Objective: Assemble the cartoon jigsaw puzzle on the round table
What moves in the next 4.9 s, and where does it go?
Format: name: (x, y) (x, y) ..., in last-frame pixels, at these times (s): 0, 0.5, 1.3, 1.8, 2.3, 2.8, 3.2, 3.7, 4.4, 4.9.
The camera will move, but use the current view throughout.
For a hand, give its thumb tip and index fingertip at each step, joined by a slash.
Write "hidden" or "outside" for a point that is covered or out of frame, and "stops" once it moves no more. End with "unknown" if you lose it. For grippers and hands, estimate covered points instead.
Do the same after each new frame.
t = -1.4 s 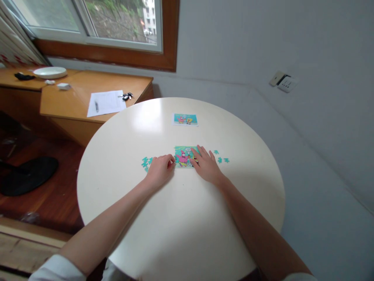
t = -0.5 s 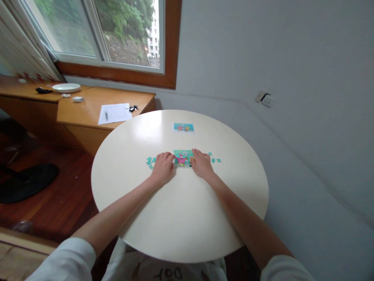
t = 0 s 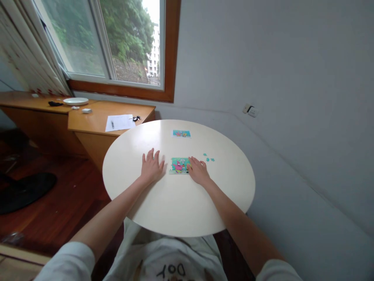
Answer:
partly assembled cartoon jigsaw puzzle: (181, 165) (181, 168) (181, 168) (181, 168) (181, 168) (179, 171) (179, 173) (177, 174) stops
small turquoise jigsaw piece: hidden hidden hidden (153, 163) (154, 164) (156, 166) (156, 166) (159, 167) (161, 166) (162, 168)
left hand: (163, 161)/(159, 152) (165, 163)/(165, 160) (149, 155)/(152, 154) (156, 164)/(155, 163) (155, 167)/(155, 166) (155, 168)/(159, 168) (158, 169)/(158, 167) (160, 170)/(159, 167) (162, 169)/(163, 168) (162, 169)/(163, 168)
right hand: (188, 165)/(188, 158) (188, 167)/(188, 160) (189, 167)/(187, 161) (201, 160)/(197, 156) (194, 165)/(191, 159) (189, 168)/(187, 162) (188, 169)/(186, 163) (186, 171)/(184, 165) stops

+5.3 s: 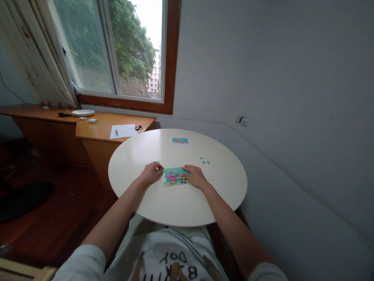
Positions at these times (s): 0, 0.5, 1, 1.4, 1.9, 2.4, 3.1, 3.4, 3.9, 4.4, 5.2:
left hand: (162, 171)/(164, 170) (161, 171)/(164, 172) (160, 171)/(164, 172) (162, 174)/(165, 176) (155, 171)/(163, 166) (159, 172)/(163, 170) (162, 168)/(165, 161) (175, 182)/(177, 172) (165, 173)/(168, 168) (148, 164)/(150, 161) (150, 161)/(152, 158)
right hand: (183, 173)/(181, 168) (183, 173)/(181, 168) (183, 173)/(181, 168) (184, 173)/(181, 168) (187, 167)/(185, 162) (196, 162)/(195, 160) (202, 160)/(199, 161) (202, 160)/(199, 161) (208, 161)/(205, 161) (217, 164)/(214, 162) (213, 166)/(210, 163)

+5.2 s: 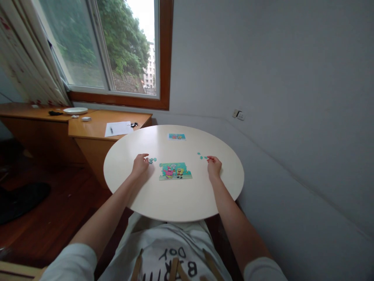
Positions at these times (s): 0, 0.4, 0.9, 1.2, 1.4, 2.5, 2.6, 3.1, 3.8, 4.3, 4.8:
left hand: (147, 158)/(149, 155) (154, 158)/(151, 156) (144, 157)/(149, 155) (140, 154)/(143, 153) (144, 156)/(144, 156) (142, 158)/(143, 156) (145, 158)/(144, 157) (146, 161)/(147, 160) (149, 162)/(147, 162) (150, 154)/(148, 154) (151, 155)/(147, 157)

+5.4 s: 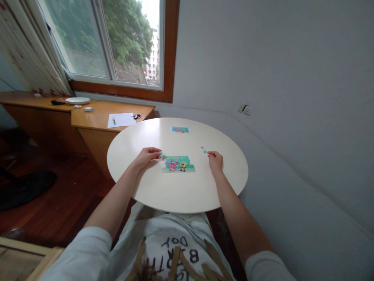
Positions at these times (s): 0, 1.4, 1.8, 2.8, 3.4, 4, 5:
small turquoise jigsaw piece: (161, 152) (164, 158) (164, 157) (161, 152) (152, 149) (149, 147) (146, 147)
left hand: (162, 154)/(161, 152) (165, 158)/(164, 159) (164, 158)/(164, 159) (161, 154)/(162, 153) (153, 147)/(152, 148) (149, 145)/(148, 146) (146, 145)/(145, 144)
right hand: (210, 155)/(207, 154) (210, 155)/(207, 154) (210, 155)/(207, 154) (208, 155)/(205, 153) (211, 153)/(209, 152) (218, 153)/(218, 151) (218, 152)/(214, 150)

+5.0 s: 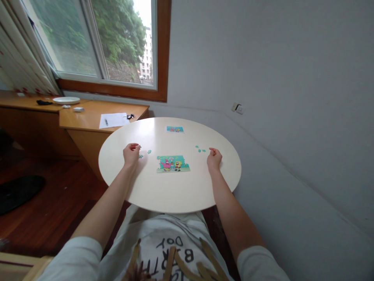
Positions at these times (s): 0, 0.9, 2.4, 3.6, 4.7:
partly assembled cartoon jigsaw puzzle: (172, 164) (172, 164) (172, 164) (165, 170) (165, 170)
small turquoise jigsaw piece: (159, 158) (159, 158) (159, 158) (152, 163) (152, 162)
small turquoise jigsaw piece: (199, 151) (199, 151) (188, 156) (180, 161) (194, 156)
left hand: (139, 146)/(138, 145) (140, 147)/(141, 145) (146, 148)/(145, 148) stops
right hand: (212, 151)/(209, 149) (198, 155)/(194, 153) (190, 157)/(185, 155) (184, 162)/(178, 160) (200, 153)/(200, 152)

